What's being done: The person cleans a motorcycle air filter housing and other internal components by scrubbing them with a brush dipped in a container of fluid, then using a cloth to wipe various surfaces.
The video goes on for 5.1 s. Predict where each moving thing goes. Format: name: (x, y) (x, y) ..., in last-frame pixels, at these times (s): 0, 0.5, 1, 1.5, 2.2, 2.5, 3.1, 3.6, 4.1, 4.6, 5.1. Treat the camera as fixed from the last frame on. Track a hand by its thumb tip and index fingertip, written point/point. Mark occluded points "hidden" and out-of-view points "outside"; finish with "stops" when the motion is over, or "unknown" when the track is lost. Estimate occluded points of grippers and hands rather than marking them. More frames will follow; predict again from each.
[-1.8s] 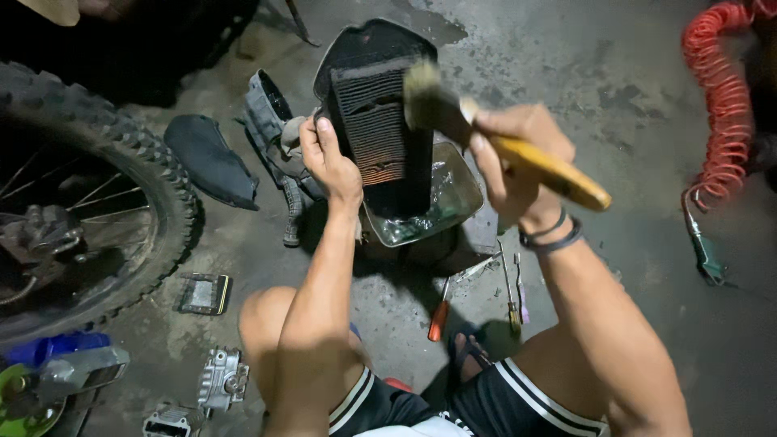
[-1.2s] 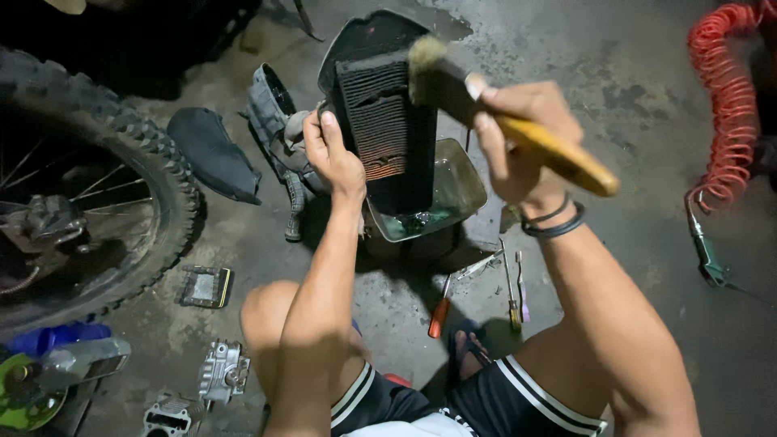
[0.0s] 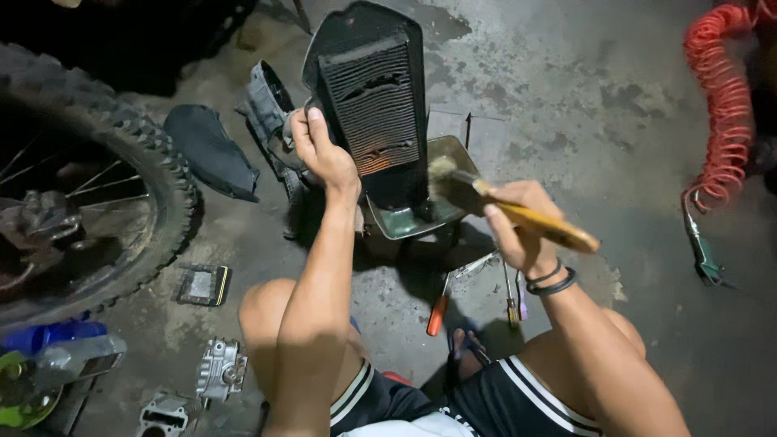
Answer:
black pleated air filter housing: (369, 106) (357, 109) (368, 116) (366, 118) (368, 119) (367, 115) (366, 112) (381, 108) (382, 103) (398, 105) (397, 104)
yellow-handled paintbrush: (504, 206) (505, 187) (530, 117) (533, 120) (521, 149) (487, 193) (477, 216) (468, 181) (492, 180) (484, 182) (494, 186)
left hand: (311, 113)/(324, 117) (299, 120)/(308, 128) (313, 119)/(324, 131) (311, 123)/(316, 131) (312, 117)/(327, 130) (307, 117)/(322, 129) (308, 118)/(320, 130) (321, 119)/(333, 128) (336, 111)/(345, 125) (349, 115)/(357, 128) (348, 116)/(355, 125)
right hand: (487, 206)/(485, 196) (484, 184)/(482, 174) (502, 116)/(503, 96) (505, 116)/(508, 96) (492, 143)/(488, 133) (472, 191)/(469, 184) (462, 215)/(458, 203) (454, 192)/(456, 185) (471, 181)/(477, 168) (466, 187)/(467, 172) (474, 187)/(475, 174)

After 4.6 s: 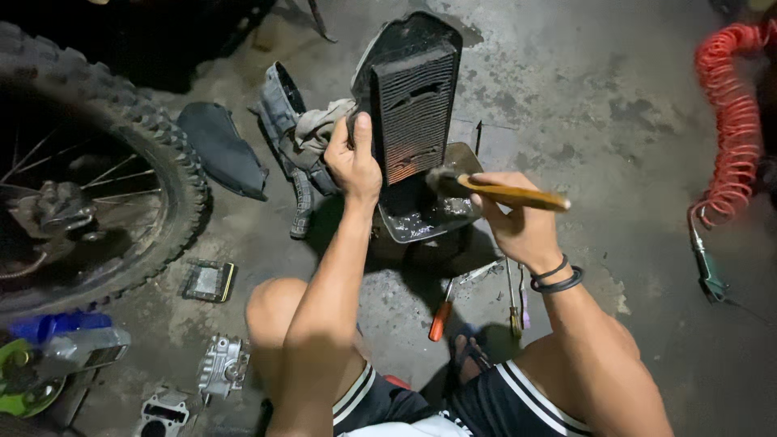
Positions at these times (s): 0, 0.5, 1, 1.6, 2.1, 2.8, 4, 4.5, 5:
black pleated air filter housing: (410, 112) (410, 111) (404, 110) (395, 110) (398, 111) (393, 111) (389, 116) (390, 117) (394, 121)
yellow-handled paintbrush: (493, 191) (503, 194) (509, 197) (502, 200) (507, 196) (491, 198) (480, 198) (474, 199) (498, 179)
left hand: (362, 119)/(369, 132) (361, 120)/(368, 129) (355, 121)/(363, 131) (350, 118)/(358, 129) (350, 119)/(359, 131) (350, 122)/(359, 135) (346, 132)/(359, 142) stops
right hand: (475, 194)/(476, 180) (483, 195)/(484, 182) (490, 196)/(496, 185) (484, 199)/(487, 186) (487, 194)/(493, 183) (473, 197)/(475, 186) (454, 195)/(462, 186) (453, 193)/(455, 187) (481, 171)/(485, 165)

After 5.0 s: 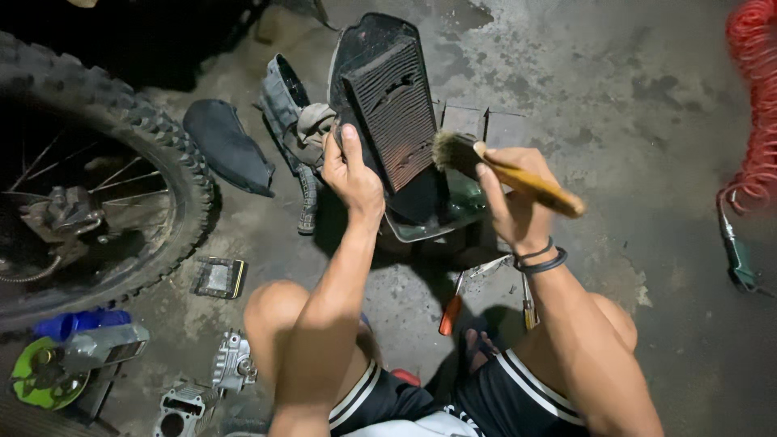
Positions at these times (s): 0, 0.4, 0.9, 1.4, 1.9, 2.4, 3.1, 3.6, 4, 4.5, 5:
black pleated air filter housing: (391, 114) (389, 114) (395, 113) (399, 112) (399, 110) (403, 102) (374, 98) (396, 101) (405, 102) (404, 100) (411, 107)
yellow-handled paintbrush: (503, 172) (485, 195) (490, 175) (515, 158) (500, 163) (505, 157) (482, 173) (525, 165) (510, 154) (506, 163) (525, 144)
left hand: (345, 128)/(359, 137) (344, 130)/(358, 141) (351, 127)/(364, 136) (354, 132)/(364, 133) (360, 130)/(370, 132) (364, 129)/(372, 129) (326, 122)/(335, 117) (354, 123)/(358, 114) (364, 122)/(363, 110) (365, 125)/(366, 117) (369, 127)/(373, 123)
right hand: (484, 164)/(489, 158) (460, 191)/(461, 183) (468, 164)/(471, 157) (494, 145)/(498, 138) (477, 154)/(482, 148) (477, 147)/(481, 149) (457, 182)/(461, 172) (497, 155)/(509, 145) (480, 147)/(491, 136) (474, 157)/(478, 145) (500, 134)/(505, 126)

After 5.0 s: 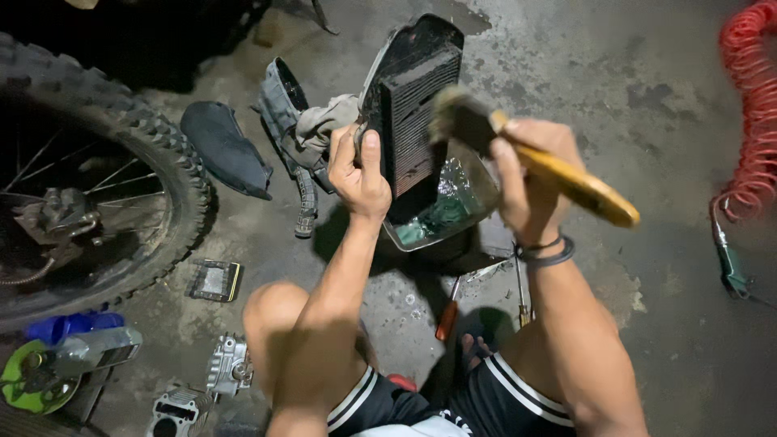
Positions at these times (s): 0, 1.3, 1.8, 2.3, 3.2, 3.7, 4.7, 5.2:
black pleated air filter housing: (412, 114) (399, 125) (415, 130) (416, 113) (395, 98) (378, 94) (362, 94) (365, 98)
yellow-handled paintbrush: (524, 153) (528, 136) (516, 168) (569, 159) (539, 180) (539, 173) (454, 222) (524, 171)
left hand: (370, 134)/(373, 129) (372, 134)/(373, 130) (378, 136)/(379, 135) (369, 133)/(369, 130) (337, 86)/(346, 87) (314, 99)/(327, 96) (308, 124)/(318, 118) (307, 127)/(318, 125)
right hand: (499, 142)/(505, 135) (502, 124)/(513, 113) (468, 148)/(482, 138) (543, 145)/(552, 140) (510, 178)/(517, 164) (516, 160)/(526, 154) (447, 214)/(432, 206) (497, 157)/(506, 150)

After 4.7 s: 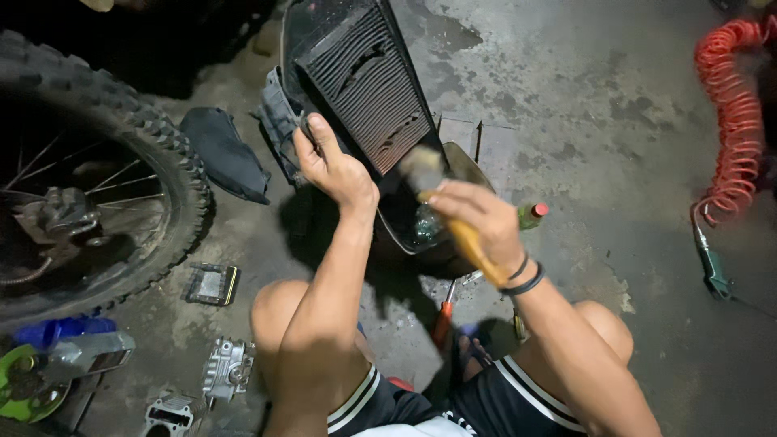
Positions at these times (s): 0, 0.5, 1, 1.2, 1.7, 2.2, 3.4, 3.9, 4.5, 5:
black pleated air filter housing: (367, 97) (369, 101) (363, 95) (375, 104) (367, 98) (349, 90) (367, 123) (376, 126) (356, 139) (381, 143)
yellow-handled paintbrush: (454, 218) (520, 169) (544, 135) (557, 80) (508, 179) (513, 195) (443, 232) (475, 199) (514, 172) (538, 184)
left hand: (314, 124)/(323, 119) (313, 127)/(324, 125) (302, 118)/(315, 113) (313, 119)/(326, 145) (307, 115)/(325, 127) (291, 115)/(286, 105) (319, 128)/(310, 126) (324, 118)/(327, 120) (316, 127)/(313, 130) (334, 116)/(331, 124)
right hand: (447, 210)/(434, 202) (496, 155)/(503, 149) (517, 124)/(519, 115) (525, 68)/(537, 51) (478, 173)/(479, 159) (489, 187)/(489, 177) (430, 235)/(415, 224) (468, 206)/(454, 192) (484, 175)/(493, 167) (515, 182)/(519, 167)

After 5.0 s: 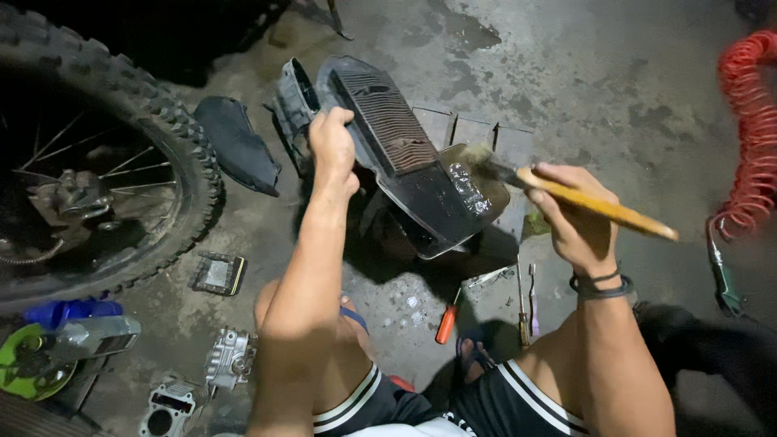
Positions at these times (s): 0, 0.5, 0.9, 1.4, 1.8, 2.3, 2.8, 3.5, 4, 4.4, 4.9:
black pleated air filter housing: (396, 141) (401, 142) (402, 139) (400, 128) (384, 115) (378, 108) (389, 93) (384, 94) (388, 98) (384, 126) (387, 117)
yellow-handled paintbrush: (556, 191) (510, 210) (512, 207) (499, 211) (536, 181) (537, 192) (501, 209) (477, 224) (490, 229) (510, 205) (484, 233)
left hand: (350, 112)/(346, 119) (368, 108)/(357, 102) (365, 117)/(344, 101) (360, 113)/(337, 91) (345, 109)/(320, 83) (347, 108)/(330, 87) (368, 108)/(345, 87) (369, 109)/(348, 91) (365, 110)/(339, 91) (366, 137)/(337, 105) (352, 135)/(334, 110)
right hand: (533, 187)/(537, 173) (485, 212)/(488, 202) (491, 206)/(489, 198) (473, 217)/(470, 203) (512, 179)/(514, 166) (513, 187)/(511, 175) (479, 208)/(475, 197) (471, 227)/(460, 218) (482, 231)/(473, 222) (499, 208)/(494, 198) (473, 228)/(465, 226)

